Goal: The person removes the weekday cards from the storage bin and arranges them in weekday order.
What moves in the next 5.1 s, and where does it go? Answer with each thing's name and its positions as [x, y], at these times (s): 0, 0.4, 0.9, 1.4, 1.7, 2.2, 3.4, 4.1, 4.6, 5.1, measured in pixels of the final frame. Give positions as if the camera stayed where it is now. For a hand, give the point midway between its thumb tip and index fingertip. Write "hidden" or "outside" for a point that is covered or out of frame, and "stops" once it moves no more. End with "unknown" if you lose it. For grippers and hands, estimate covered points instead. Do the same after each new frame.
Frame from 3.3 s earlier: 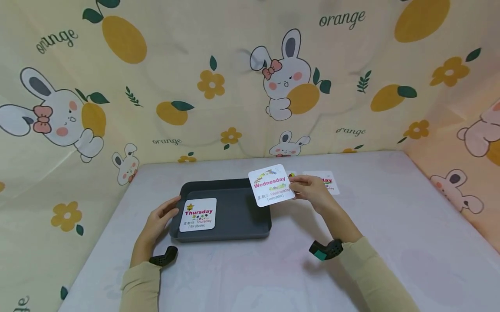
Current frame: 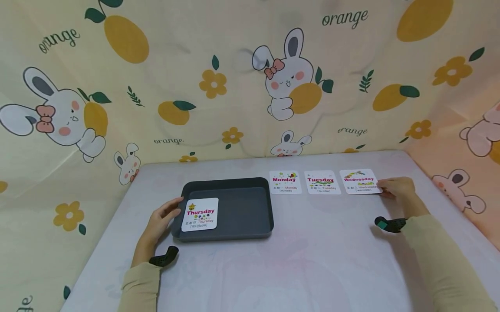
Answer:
right hand: [382, 183] [383, 183] [380, 185] [358, 186] [343, 190] [329, 195] [303, 204] [284, 208] [268, 208] [249, 210]

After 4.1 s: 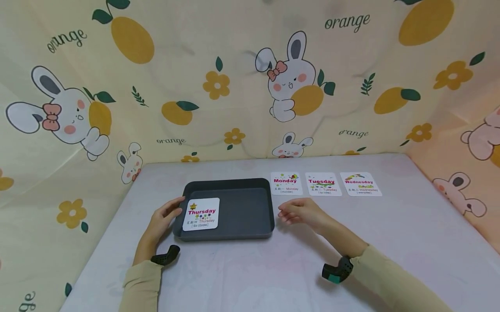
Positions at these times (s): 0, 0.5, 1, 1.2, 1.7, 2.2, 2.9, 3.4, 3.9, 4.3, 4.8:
right hand: [285, 209] [269, 208] [250, 210] [245, 211] [237, 211] [230, 211] [225, 211] [224, 210] [223, 210] stops

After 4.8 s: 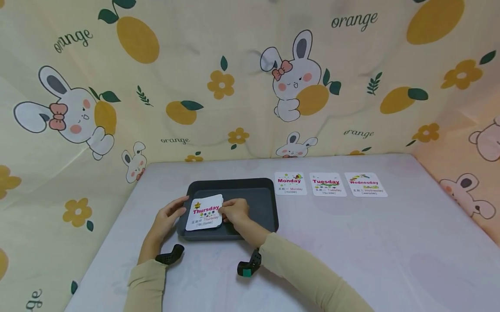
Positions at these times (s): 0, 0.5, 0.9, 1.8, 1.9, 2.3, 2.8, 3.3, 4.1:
Thursday card: [205, 212] [206, 210] [207, 210] [219, 213] [222, 211] [229, 211] [243, 212] [263, 209] [287, 205]
right hand: [224, 209] [225, 208] [226, 209] [240, 210] [242, 209] [251, 208] [266, 209] [285, 206] [307, 202]

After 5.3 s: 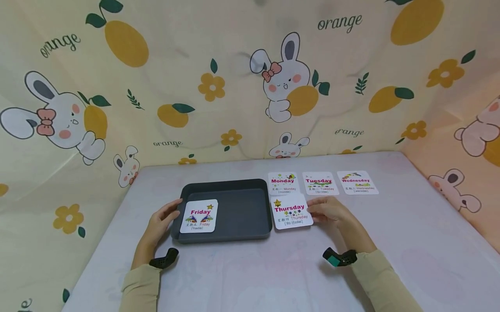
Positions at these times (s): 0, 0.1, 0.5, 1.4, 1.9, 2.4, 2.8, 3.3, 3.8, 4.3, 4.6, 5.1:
right hand: [310, 207] [310, 209] [309, 211] [310, 214] [311, 215] [306, 206] [291, 203] [275, 208] [260, 210] [247, 207] [239, 208] [229, 209]

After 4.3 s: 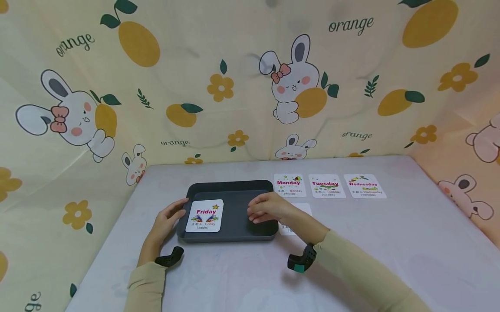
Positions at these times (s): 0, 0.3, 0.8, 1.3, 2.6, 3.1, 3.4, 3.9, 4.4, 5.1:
right hand: [253, 208] [245, 208] [235, 209] [230, 210] [226, 213] [222, 216] [224, 215] [226, 215] [227, 215] [232, 215]

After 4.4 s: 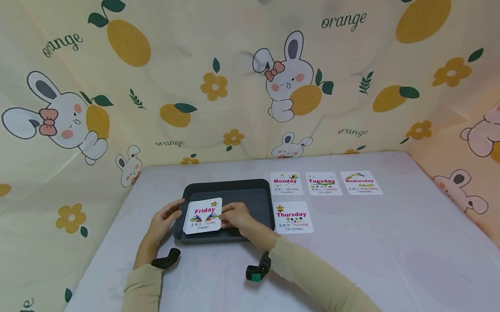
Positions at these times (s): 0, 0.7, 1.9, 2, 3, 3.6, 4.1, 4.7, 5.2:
Friday card: [204, 215] [207, 217] [225, 215] [227, 215] [254, 213] [267, 215] [282, 211] [299, 207] [311, 204]
right hand: [224, 215] [229, 215] [248, 213] [249, 214] [275, 211] [288, 214] [303, 211] [320, 207] [331, 205]

